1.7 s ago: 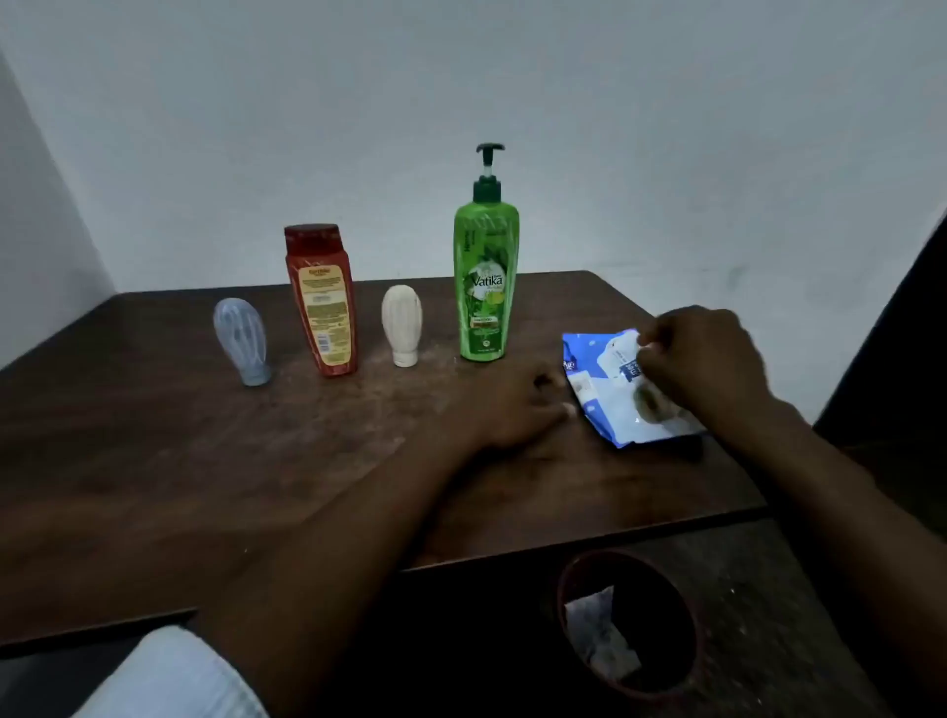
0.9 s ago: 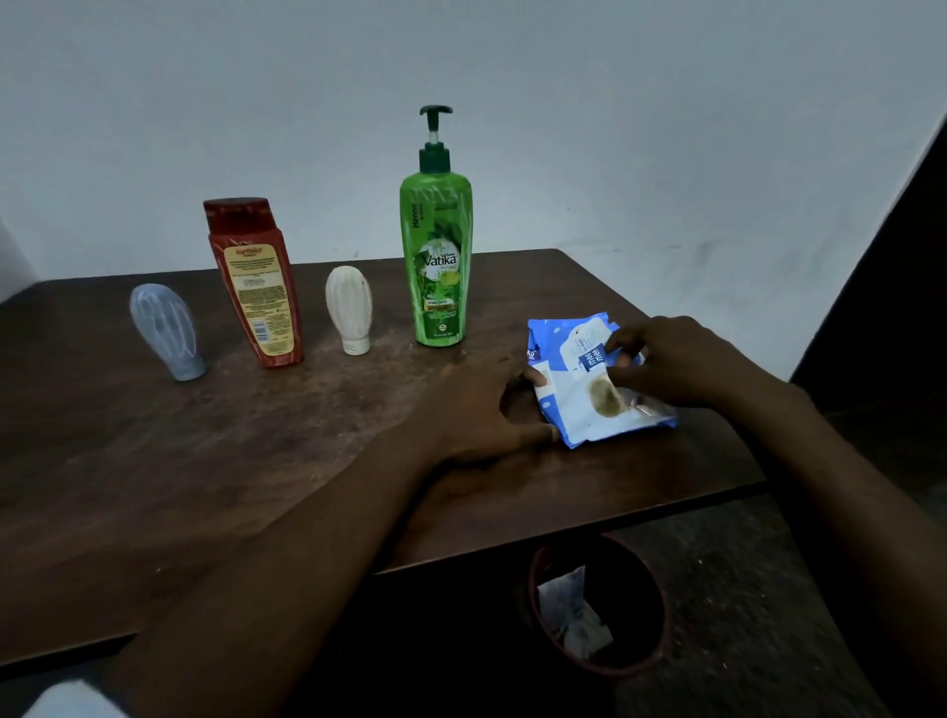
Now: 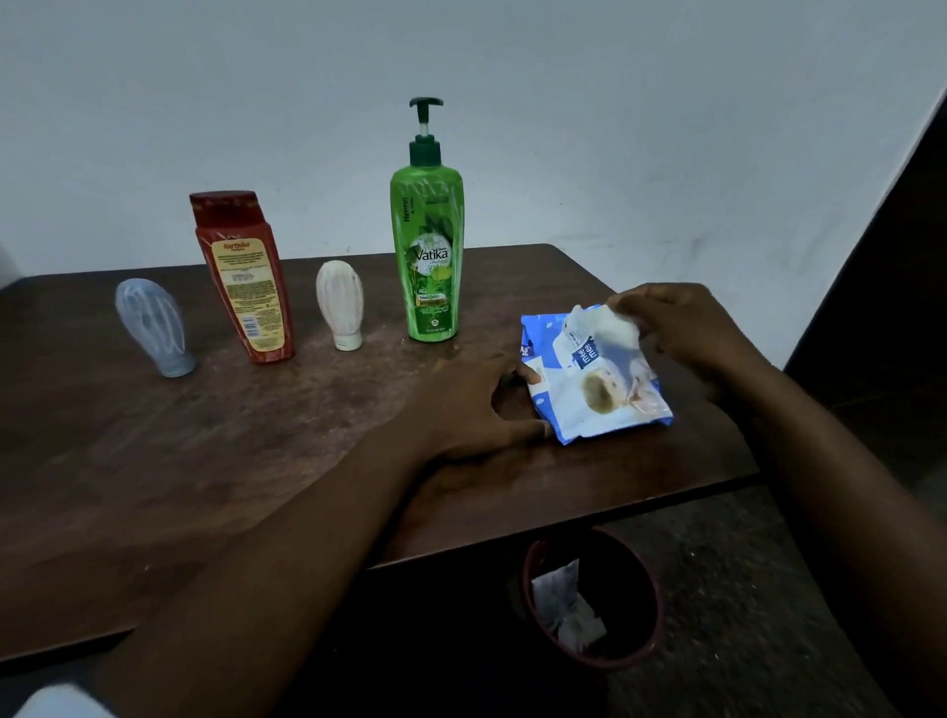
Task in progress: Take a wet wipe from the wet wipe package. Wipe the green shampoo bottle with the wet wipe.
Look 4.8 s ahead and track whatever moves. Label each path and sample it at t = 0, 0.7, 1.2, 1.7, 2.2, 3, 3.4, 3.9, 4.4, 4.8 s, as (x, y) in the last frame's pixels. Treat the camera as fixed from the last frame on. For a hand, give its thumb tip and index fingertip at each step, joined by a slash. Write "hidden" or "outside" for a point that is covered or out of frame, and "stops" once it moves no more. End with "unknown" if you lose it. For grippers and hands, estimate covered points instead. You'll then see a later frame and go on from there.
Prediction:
green shampoo pump bottle: (428, 246) (428, 246) (428, 246) (421, 241) (339, 327) (335, 329) (332, 327) (334, 328) (340, 337) (347, 340)
white wet wipe: (610, 326) (476, 339) (428, 327) (440, 323) (429, 257) (324, 232) (357, 330) (384, 424) (326, 233) (362, 349)
left hand: (549, 422)/(535, 372) (473, 343)/(471, 329) (408, 162)/(382, 138) (431, 163)/(429, 155) (316, 170)/(333, 174) (270, 189)/(311, 171) (275, 194)/(319, 201) (273, 204)/(301, 187) (280, 203)/(328, 204) (282, 218)/(312, 208)
right hand: (617, 300)/(609, 316) (484, 305)/(478, 304) (429, 316)/(433, 313) (436, 319)/(445, 301) (452, 247)/(443, 220) (321, 229)/(320, 207) (351, 345)/(348, 328) (388, 427)/(375, 416) (316, 218)/(314, 204) (365, 350)/(354, 334)

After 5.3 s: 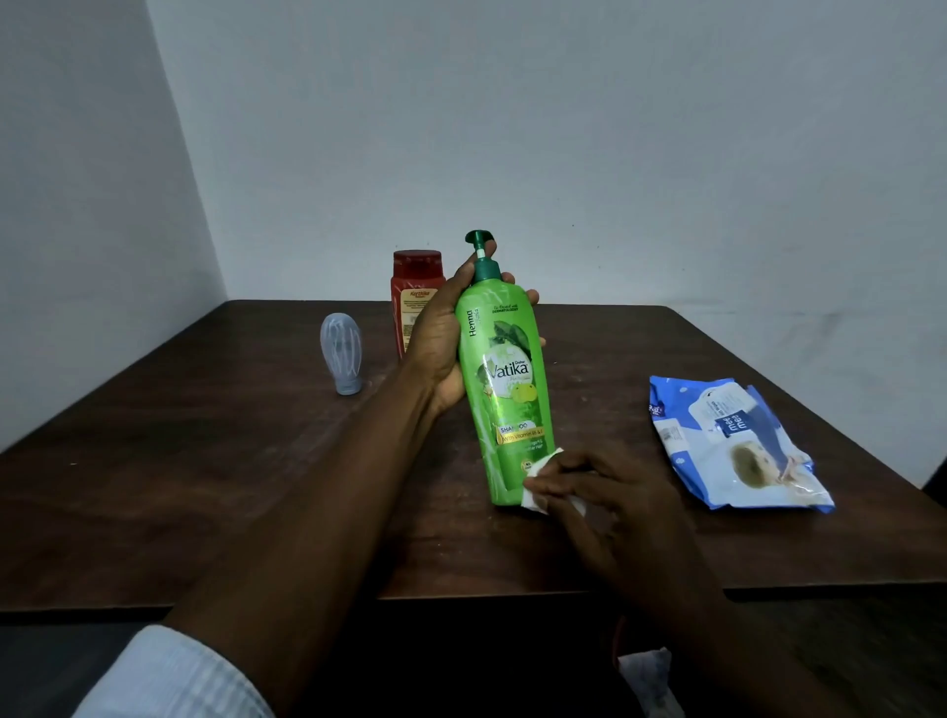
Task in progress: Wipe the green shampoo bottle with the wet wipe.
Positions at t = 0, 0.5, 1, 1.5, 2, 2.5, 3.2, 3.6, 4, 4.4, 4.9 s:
green shampoo pump bottle: (505, 382) (517, 381) (519, 384) (518, 384) (524, 379) (522, 375) (527, 377) (527, 380) (528, 383) (524, 404) (522, 404)
white wet wipe: (543, 481) (526, 343) (503, 296) (486, 354) (508, 489) (495, 434) (505, 464) (511, 481) (534, 362) (536, 352) (537, 512)
left hand: (480, 271)/(502, 256) (503, 265)/(526, 250) (501, 263)/(531, 243) (507, 261)/(535, 249) (506, 264)/(532, 251) (508, 264)/(537, 253) (512, 262)/(539, 250) (514, 264)/(544, 249) (518, 260)/(548, 248) (504, 288)/(531, 275) (503, 286)/(532, 268)
right hand: (543, 491)/(531, 477) (527, 341)/(522, 326) (506, 292)/(499, 278) (497, 359)/(488, 347) (518, 505)/(501, 494) (502, 426)/(499, 423) (491, 457)/(478, 453) (514, 522)/(501, 518) (538, 358)/(532, 346) (538, 348)/(534, 334) (549, 531)/(535, 510)

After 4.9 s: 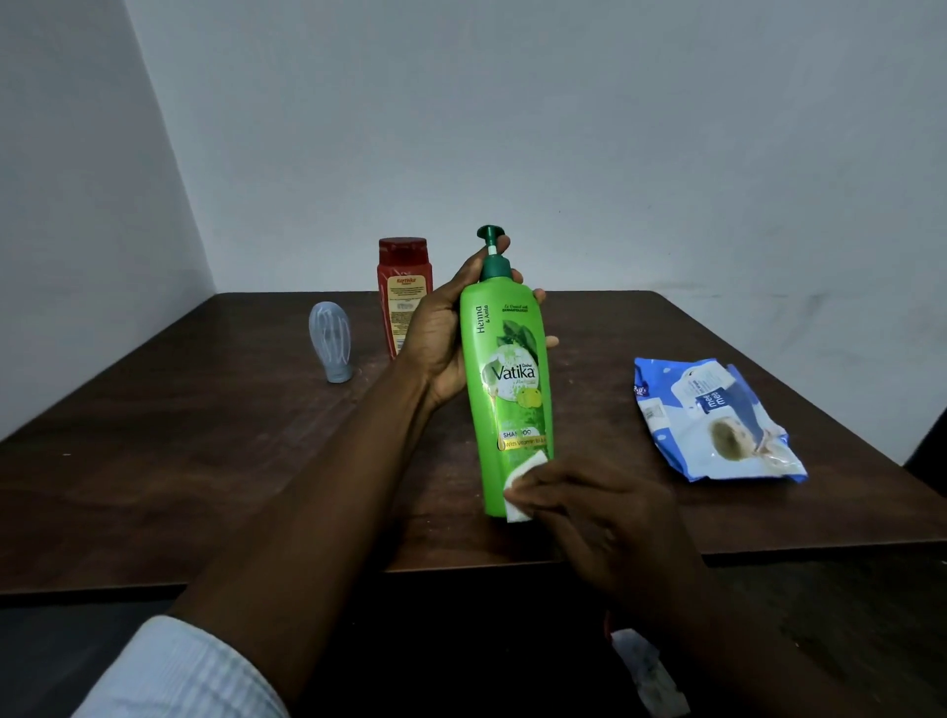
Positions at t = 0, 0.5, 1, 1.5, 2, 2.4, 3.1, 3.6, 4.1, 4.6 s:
green shampoo pump bottle: (507, 385) (501, 386) (510, 375) (539, 377) (535, 379) (531, 375) (535, 361) stops
white wet wipe: (521, 486) (555, 475) (527, 487) (521, 288) (533, 339) (562, 477) (548, 356) (536, 283) (562, 457) (559, 417)
left hand: (487, 270)/(514, 252) (473, 272)/(501, 256) (490, 265)/(511, 246) (530, 259)/(548, 235) (520, 256)/(536, 240) (512, 257)/(527, 237) (528, 236)/(542, 218) (520, 245)/(540, 222) (523, 246)/(537, 228) (508, 235)/(534, 241)
right hand: (533, 503)/(519, 483) (557, 478)/(553, 458) (530, 508)/(518, 490) (531, 278)/(524, 258) (538, 352)/(525, 337) (573, 499)/(553, 485) (560, 363)/(545, 349) (552, 287)/(544, 266) (580, 478)/(557, 461) (568, 421)/(561, 396)

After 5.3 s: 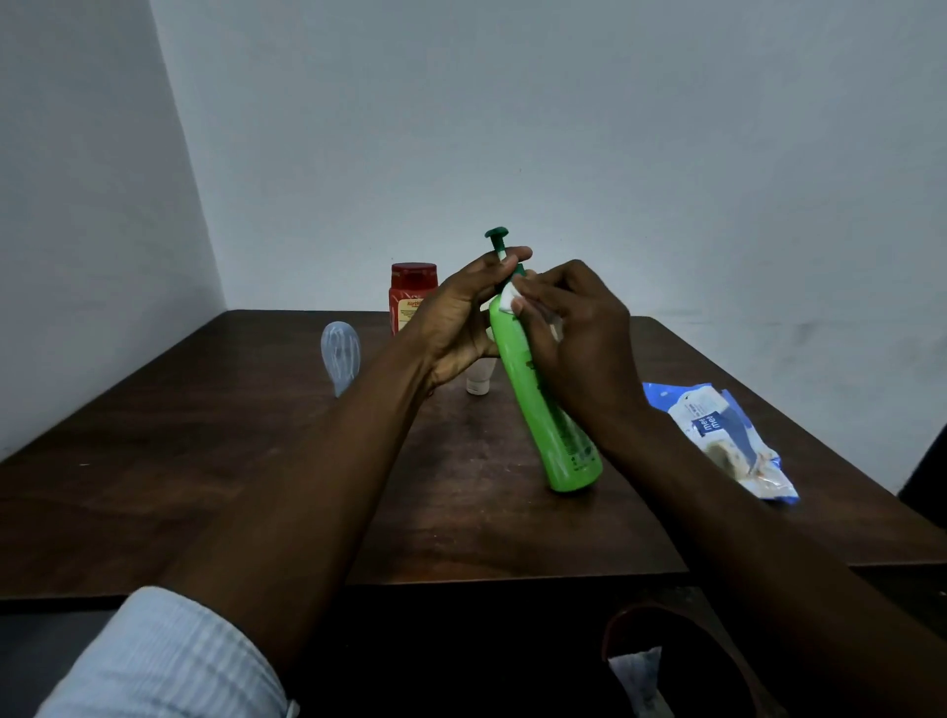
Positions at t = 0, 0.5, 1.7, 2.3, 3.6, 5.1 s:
green shampoo pump bottle: (533, 379) (539, 389) (524, 391) (521, 387) (515, 385) (515, 397)
white wet wipe: (512, 299) (498, 317) (494, 314) (532, 491) (517, 492) (519, 327)
left hand: (517, 263)/(532, 256) (530, 258)/(550, 252) (523, 271)/(540, 269) (523, 269)/(536, 269) (522, 271)/(533, 268) (473, 244)/(544, 261)
right hand: (526, 299)/(520, 281) (518, 320)/(505, 296) (508, 316)/(503, 298) (539, 513)/(519, 496) (522, 500)/(509, 484) (522, 322)/(517, 310)

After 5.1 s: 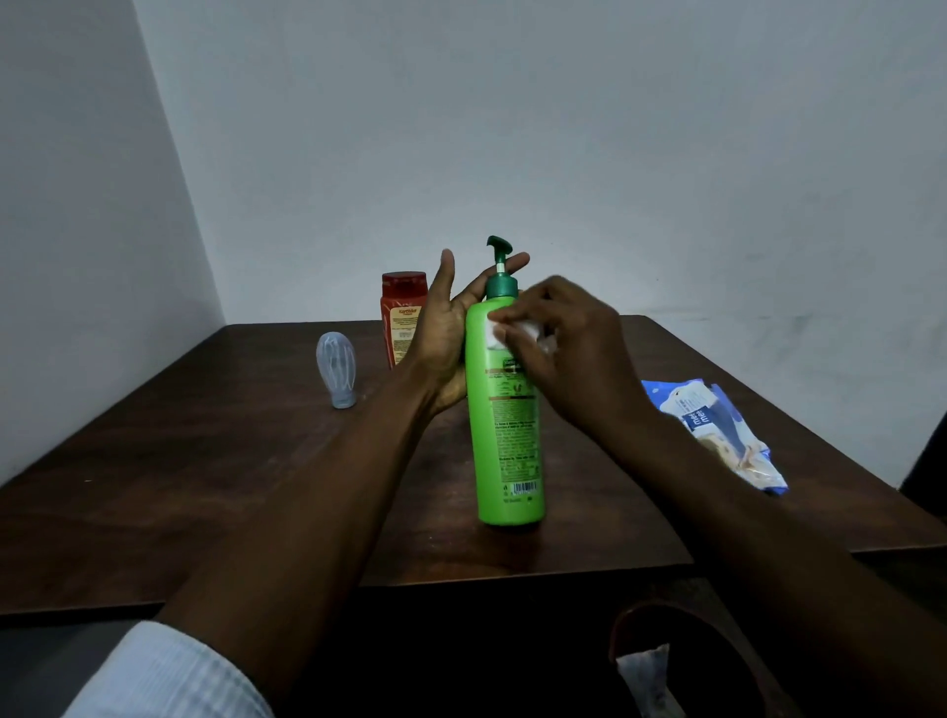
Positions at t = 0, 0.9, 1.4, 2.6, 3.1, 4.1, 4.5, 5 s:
green shampoo pump bottle: (505, 400) (520, 401) (533, 402) (526, 403) (527, 404) (529, 393) (517, 393) (508, 404)
white wet wipe: (503, 332) (507, 311) (524, 328) (564, 298) (557, 327) (555, 335) (529, 322) (483, 327)
left hand: (457, 252)/(527, 266) (524, 263)/(557, 258) (542, 263)/(573, 253) (535, 271)/(567, 268) (533, 275)/(567, 277) (535, 270)/(552, 268) (532, 268)/(536, 271) (541, 266)/(529, 285)
right hand: (506, 326)/(501, 315) (501, 309)/(491, 292) (533, 322)/(530, 292) (565, 293)/(557, 333) (568, 346)/(577, 313) (573, 315)/(568, 305) (549, 336)/(543, 307) (499, 336)/(479, 314)

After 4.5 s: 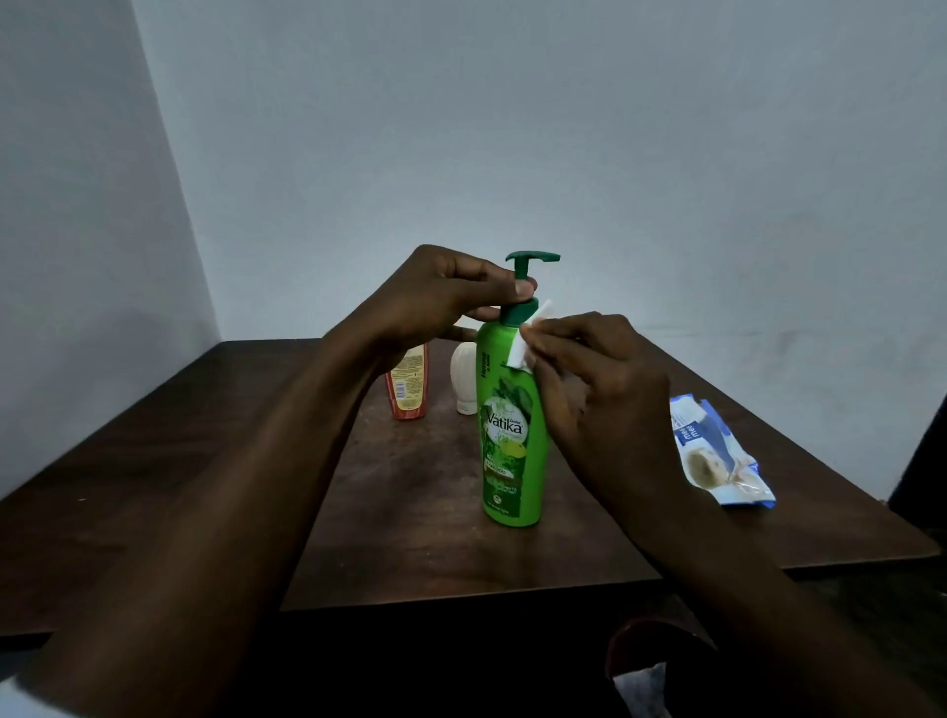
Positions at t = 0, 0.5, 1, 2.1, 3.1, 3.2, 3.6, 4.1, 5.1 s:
green shampoo pump bottle: (512, 409) (504, 420) (513, 411) (504, 396) (453, 387) (453, 380) (451, 378) (438, 394) (446, 397)
white wet wipe: (524, 340) (479, 346) (525, 359) (536, 487) (552, 438) (561, 419) (555, 373) (512, 426) (491, 418)
left hand: (526, 289)/(530, 292) (535, 287)/(524, 305) (541, 284)/(528, 299) (507, 268)/(495, 285) (380, 296)/(421, 304) (370, 314)/(414, 310) (367, 349)/(411, 338) (366, 357)/(397, 367) (380, 398)/(427, 384)
right hand: (543, 354)/(537, 326) (495, 354)/(475, 332) (551, 369)/(538, 346) (534, 496)/(533, 486) (560, 434)/(562, 415) (570, 416)/(574, 393) (559, 383)/(563, 349) (531, 445)/(515, 420) (511, 415)/(499, 393)

